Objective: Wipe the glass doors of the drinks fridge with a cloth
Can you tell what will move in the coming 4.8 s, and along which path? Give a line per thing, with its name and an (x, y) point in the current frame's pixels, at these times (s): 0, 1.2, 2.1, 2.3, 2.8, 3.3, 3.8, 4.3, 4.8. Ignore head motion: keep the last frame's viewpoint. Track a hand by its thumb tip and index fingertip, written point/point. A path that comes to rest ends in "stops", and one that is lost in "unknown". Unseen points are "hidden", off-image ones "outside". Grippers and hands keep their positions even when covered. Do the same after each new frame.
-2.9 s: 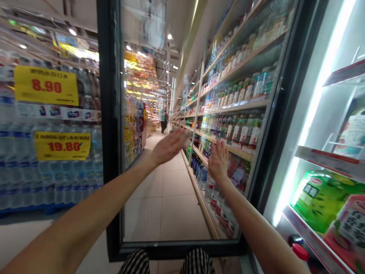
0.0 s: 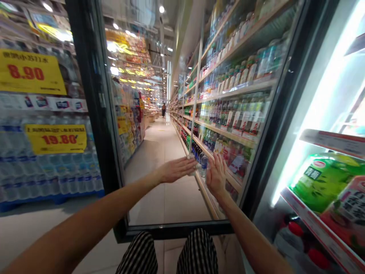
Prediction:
small crumpled white cloth: (192, 166) (189, 151) (241, 164) (208, 167) (225, 170) (238, 174) (237, 162) (213, 163) (211, 162)
left hand: (187, 164)/(197, 159) (188, 164)/(191, 150) (182, 170)/(178, 154) (184, 178)/(184, 164) (183, 180)/(184, 165) (181, 181)/(183, 167) (182, 181)/(183, 167) (181, 181)/(183, 167) (172, 177)/(171, 163)
right hand: (210, 169)/(210, 155) (190, 171)/(184, 159) (226, 169)/(233, 158) (209, 175)/(208, 164) (216, 181)/(218, 170) (222, 181)/(229, 171) (226, 171)/(231, 160) (217, 170)/(215, 159) (212, 169)/(210, 158)

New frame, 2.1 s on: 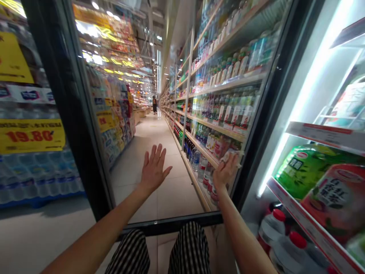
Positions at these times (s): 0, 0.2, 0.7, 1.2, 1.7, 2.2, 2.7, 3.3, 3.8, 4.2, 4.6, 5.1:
small crumpled white cloth: (231, 159) (198, 162) (215, 165) (228, 168) (227, 157) (203, 159) (202, 158) (177, 159) (188, 144) (241, 117) (232, 98) (204, 76)
left hand: (171, 167)/(166, 150) (173, 175)/(174, 161) (173, 177)/(174, 162) (171, 178)/(172, 164) (172, 178)/(172, 164) (171, 179)/(172, 164) (161, 174)/(159, 160) (146, 180)/(143, 165) (151, 163)/(149, 147) (150, 142)/(148, 125) (144, 127)/(142, 109) (133, 117)/(129, 97)
right hand: (217, 164)/(223, 153) (200, 171)/(198, 160) (206, 176)/(208, 165) (212, 176)/(219, 166) (216, 166)/(221, 155) (207, 166)/(206, 155) (202, 165)/(200, 154) (180, 170)/(173, 159) (191, 152)/(184, 142) (227, 128)/(230, 115) (218, 112)/(218, 98) (195, 91)/(193, 75)

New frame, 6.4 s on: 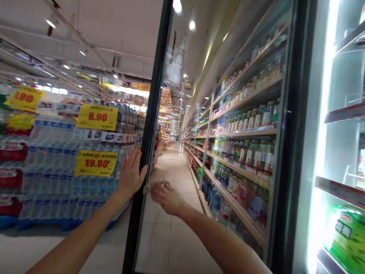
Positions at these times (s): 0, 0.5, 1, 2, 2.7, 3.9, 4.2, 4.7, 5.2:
small crumpled white cloth: (155, 188) (168, 199) (204, 179) (205, 209) (249, 206) (249, 220) (238, 215) (255, 217) (249, 202)
left hand: (146, 165)/(142, 151) (156, 188)/(156, 173) (176, 199)/(178, 185) (184, 202)/(183, 188) (187, 204)/(184, 188) (186, 217)/(185, 200) (186, 219)/(185, 202) (186, 219)/(185, 202) (192, 213)/(193, 198)
right hand: (158, 193)/(153, 187) (171, 204)/(164, 196) (201, 197)/(195, 187) (211, 215)/(203, 204) (237, 213)/(240, 201) (235, 226)/(240, 213) (231, 227)/(233, 214) (242, 221)/(246, 209) (241, 213)/(243, 200)

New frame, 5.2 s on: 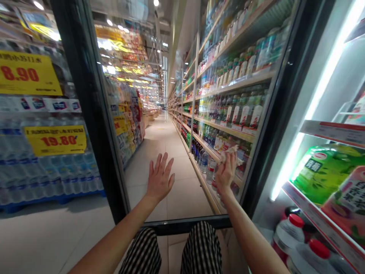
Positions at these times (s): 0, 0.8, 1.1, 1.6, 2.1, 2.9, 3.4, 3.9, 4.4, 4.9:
small crumpled white cloth: (230, 155) (230, 146) (245, 147) (224, 144) (195, 153) (195, 147) (219, 128) (187, 140) (162, 134) (139, 125)
left hand: (173, 174)/(172, 160) (175, 170)/(174, 155) (175, 170)/(174, 156) (175, 170)/(174, 156) (174, 171)/(174, 156) (174, 171)/(174, 157) (174, 172)/(174, 157) (185, 164)/(187, 149) (166, 142)/(166, 134) (155, 142)/(154, 130)
right hand: (222, 166)/(225, 155) (222, 157)/(224, 145) (230, 153)/(235, 141) (220, 155)/(221, 142) (203, 158)/(198, 147) (203, 152)/(199, 140) (210, 144)/(211, 130) (190, 152)/(195, 134) (216, 150)/(222, 137) (210, 156)/(212, 143)

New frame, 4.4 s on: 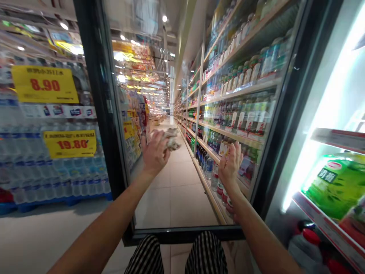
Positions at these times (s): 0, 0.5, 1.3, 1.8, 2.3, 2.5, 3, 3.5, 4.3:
small crumpled white cloth: (169, 139) (147, 131) (151, 145) (149, 163) (164, 154) (148, 128) (180, 148) (171, 106) (194, 115)
left hand: (172, 148)/(172, 139) (162, 147)/(161, 135) (156, 162)/(159, 153) (146, 173)/(149, 164) (156, 153)/(163, 145) (151, 142)/(152, 131) (169, 143)/(180, 136) (176, 129)/(182, 116) (193, 134)/(203, 124)
right hand: (221, 157)/(228, 144) (216, 162)/(218, 150) (210, 165)/(212, 152) (204, 165)/(203, 152) (205, 160)/(203, 147) (208, 158)/(207, 145) (211, 155)/(210, 143) (218, 154)/(219, 142) (226, 155)/(228, 142)

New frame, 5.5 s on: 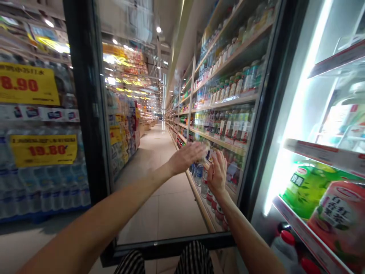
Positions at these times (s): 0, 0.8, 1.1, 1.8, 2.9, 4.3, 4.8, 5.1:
small crumpled white cloth: (202, 156) (195, 152) (233, 147) (234, 155) (211, 174) (197, 191) (184, 178) (189, 170)
left hand: (194, 153)/(203, 146) (180, 165)/(179, 148) (180, 166)/(179, 149) (179, 169)/(177, 154) (172, 188)/(174, 174) (168, 200)/(173, 186) (181, 188)/(180, 172) (183, 171)/(183, 158)
right hand: (211, 167)/(211, 154) (203, 156)/(199, 146) (221, 153)/(226, 142) (218, 162)/(222, 151) (207, 182)/(205, 173) (200, 198)/(196, 189) (189, 183)/(186, 170) (195, 174)/(194, 164)

